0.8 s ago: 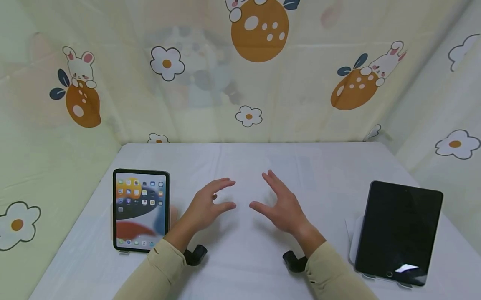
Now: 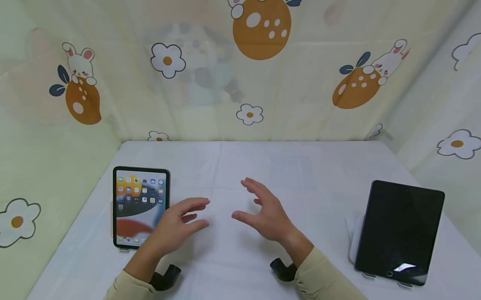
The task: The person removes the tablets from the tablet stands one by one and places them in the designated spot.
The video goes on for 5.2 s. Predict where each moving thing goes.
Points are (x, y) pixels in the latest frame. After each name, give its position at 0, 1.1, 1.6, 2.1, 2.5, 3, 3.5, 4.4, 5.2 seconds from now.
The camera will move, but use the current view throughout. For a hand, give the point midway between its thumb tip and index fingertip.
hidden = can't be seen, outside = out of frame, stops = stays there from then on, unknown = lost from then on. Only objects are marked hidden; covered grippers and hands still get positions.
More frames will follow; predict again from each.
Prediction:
small tablet with lit screen: (141, 208) (141, 208) (141, 208) (141, 208) (141, 208) (141, 208) (142, 208) (146, 203) (169, 196)
left hand: (219, 208) (140, 196) (127, 186) (133, 182) (139, 184) (144, 187) (144, 186) (149, 183) (169, 176)
right hand: (244, 196) (224, 198) (204, 195) (186, 193) (174, 192) (169, 191) (168, 189) (174, 183) (198, 169)

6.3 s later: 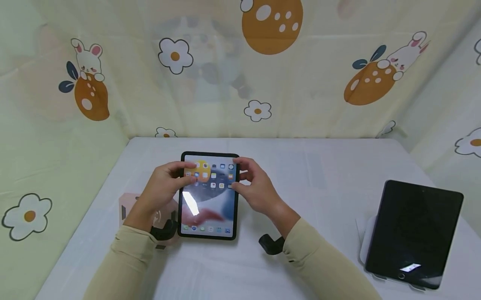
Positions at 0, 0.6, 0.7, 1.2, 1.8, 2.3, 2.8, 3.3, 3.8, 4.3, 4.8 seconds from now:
small tablet with lit screen: (209, 195) (220, 198) (222, 199) (228, 204) (228, 209) (229, 210) (226, 211) stops
left hand: (205, 172) (217, 173) (218, 173) (223, 176) (225, 179) stops
right hand: (241, 171) (254, 174) (255, 175) (260, 179) (260, 184) (259, 185) (257, 185) (258, 184) (259, 185) (258, 186) (254, 188)

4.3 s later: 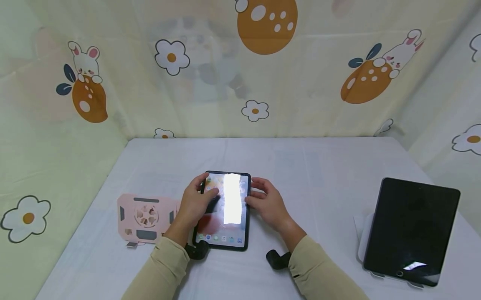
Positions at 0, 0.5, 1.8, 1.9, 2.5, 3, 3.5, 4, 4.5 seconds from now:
left hand: (221, 179) (223, 181) (225, 184) (225, 184) (225, 183) (228, 183) (243, 178) (266, 181) (293, 183)
right hand: (256, 186) (252, 187) (250, 191) (250, 191) (250, 191) (254, 188) (263, 180) (292, 182) (361, 188)

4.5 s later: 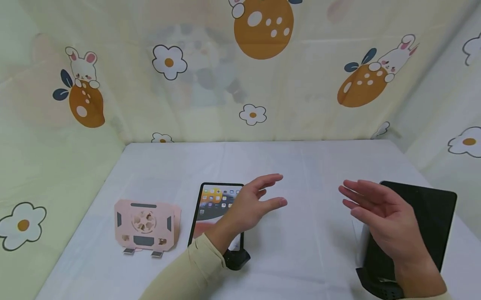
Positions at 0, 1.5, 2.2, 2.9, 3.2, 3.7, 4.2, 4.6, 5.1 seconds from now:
large black tablet with dark screen: (409, 234) (409, 234) (409, 234) (409, 236) (409, 235) (410, 233) (395, 228) (379, 225) (356, 213)
left hand: (291, 186) (356, 192) (375, 203) (391, 210) (392, 209) (390, 206) (378, 195) (360, 190) (338, 180)
right hand: (359, 191) (463, 206) (448, 206) (446, 208) (448, 207) (451, 206) (439, 199) (419, 194) (394, 185)

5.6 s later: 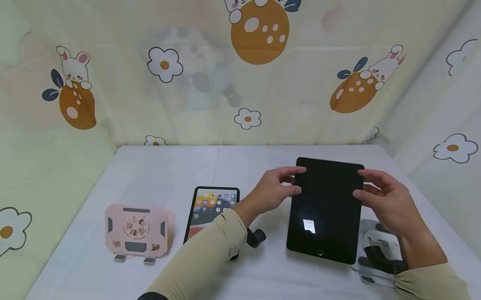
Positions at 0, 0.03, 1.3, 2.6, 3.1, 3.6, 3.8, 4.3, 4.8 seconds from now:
large black tablet with dark screen: (325, 210) (324, 209) (276, 215) (267, 220) stops
left hand: (310, 179) (308, 178) (263, 185) (257, 191) stops
right hand: (359, 181) (357, 180) (304, 183) (294, 189) (295, 188) (297, 188) (298, 188) (296, 191) (294, 194)

